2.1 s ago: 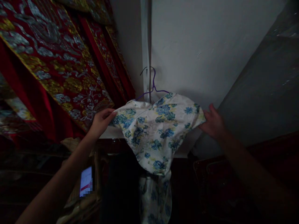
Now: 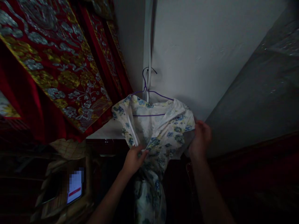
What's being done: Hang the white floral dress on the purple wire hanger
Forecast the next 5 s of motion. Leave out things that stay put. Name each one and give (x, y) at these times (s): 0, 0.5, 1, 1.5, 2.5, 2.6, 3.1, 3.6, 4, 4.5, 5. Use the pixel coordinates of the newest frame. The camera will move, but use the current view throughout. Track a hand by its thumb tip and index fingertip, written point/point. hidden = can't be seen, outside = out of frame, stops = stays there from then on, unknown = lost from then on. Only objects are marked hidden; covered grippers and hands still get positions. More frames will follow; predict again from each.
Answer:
white floral dress: (153, 146) (147, 143) (149, 141) (148, 140) (150, 149) (157, 149) (155, 175) (150, 175) (153, 169) (151, 158) (152, 160)
left hand: (147, 150)/(144, 156) (145, 163)/(133, 150) (147, 164)/(136, 150) (154, 155)/(155, 150) (105, 123)/(108, 124) (119, 135)/(122, 135) (143, 141)/(141, 148) (150, 124)/(145, 128) (141, 160)/(145, 155) (117, 141)/(117, 144) (111, 138)/(112, 138)
right hand: (197, 127)/(198, 125) (146, 157)/(149, 161) (148, 158)/(150, 168) (157, 93)/(156, 100) (151, 149)/(153, 163) (156, 156)/(156, 171) (164, 155)/(164, 157) (142, 147)/(140, 143) (152, 133)/(150, 133) (169, 130)/(165, 121) (166, 121)/(165, 124)

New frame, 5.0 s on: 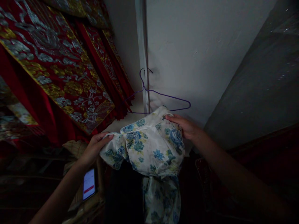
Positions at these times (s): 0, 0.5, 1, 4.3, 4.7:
white floral dress: (153, 156) (155, 148) (150, 149) (130, 175) (150, 132)
purple wire hanger: (146, 100) (146, 100) (146, 100) (123, 133) (165, 88)
left hand: (114, 137)/(115, 138) (114, 135)/(113, 137) (118, 126)/(118, 131) (141, 113)/(147, 110) (125, 132)/(138, 135)
right hand: (163, 117)/(164, 121) (170, 112)/(169, 112) (160, 110)/(165, 117) (160, 133)/(156, 115) unknown

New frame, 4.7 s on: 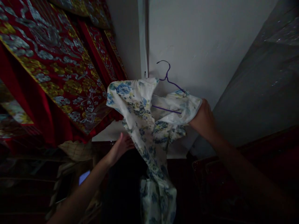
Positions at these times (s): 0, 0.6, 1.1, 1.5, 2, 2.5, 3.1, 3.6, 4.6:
white floral dress: (149, 134) (141, 147) (141, 143) (144, 142) (145, 144) (147, 144) (143, 144) (143, 146) (149, 142)
purple wire hanger: (166, 90) (146, 105) (151, 103) stops
left hand: (125, 133)/(137, 136) (125, 151)/(131, 148) (143, 162)/(141, 154) (145, 165)/(141, 156) (147, 167)/(141, 158) (150, 171)/(144, 160) (149, 170)/(143, 159) (133, 164)/(119, 160) (150, 157)/(151, 159)

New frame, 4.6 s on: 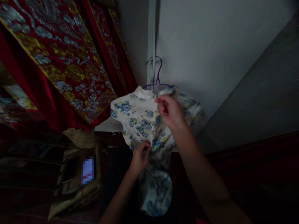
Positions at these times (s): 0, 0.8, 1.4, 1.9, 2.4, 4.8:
white floral dress: (152, 134) (162, 136) (159, 144) (151, 180) (154, 173) (168, 137)
left hand: (151, 149)/(153, 151) (144, 93)/(144, 97) unknown
right hand: (159, 99)/(158, 104) (156, 114)/(155, 122) (152, 157)/(156, 170) (163, 146)/(155, 147) (153, 142)/(159, 146) unknown

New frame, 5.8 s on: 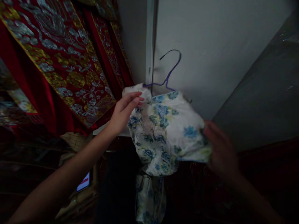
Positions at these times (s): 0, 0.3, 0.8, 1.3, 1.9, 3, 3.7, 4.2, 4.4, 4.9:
white floral dress: (159, 140) (150, 184) (145, 158) (152, 137) (149, 137) (148, 136) (153, 138) (149, 137) (157, 142) (153, 160)
purple wire hanger: (164, 88) (139, 147) (131, 114) (149, 98) (146, 98) stops
left hand: (139, 98)/(143, 95) (152, 153)/(154, 154) (116, 111)/(115, 109) (147, 141)/(149, 129) (153, 158)/(147, 146) (150, 158)/(149, 157) (152, 105)/(152, 103) unknown
right hand: (201, 125)/(187, 124) (161, 156)/(159, 160) (173, 105)/(173, 112) (195, 103)/(190, 109) (155, 160)/(154, 163) (154, 138)/(150, 143) (155, 108)/(152, 114) (149, 142)/(149, 149) (150, 151)/(151, 160) (169, 142)/(149, 142)

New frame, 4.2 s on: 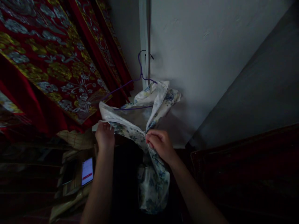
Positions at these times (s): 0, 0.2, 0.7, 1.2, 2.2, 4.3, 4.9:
white floral dress: (149, 132) (157, 136) (154, 156) (164, 159) (147, 146) (155, 124) (125, 166)
purple wire hanger: (141, 90) (141, 90) (141, 90) (141, 90) (141, 90) (144, 62) (103, 117)
right hand: (149, 137)/(148, 145) (150, 146)/(152, 155) (169, 136)/(148, 137) (170, 118)/(172, 111) (158, 118)/(154, 109) (204, 69)/(184, 72) (151, 122)/(147, 108)

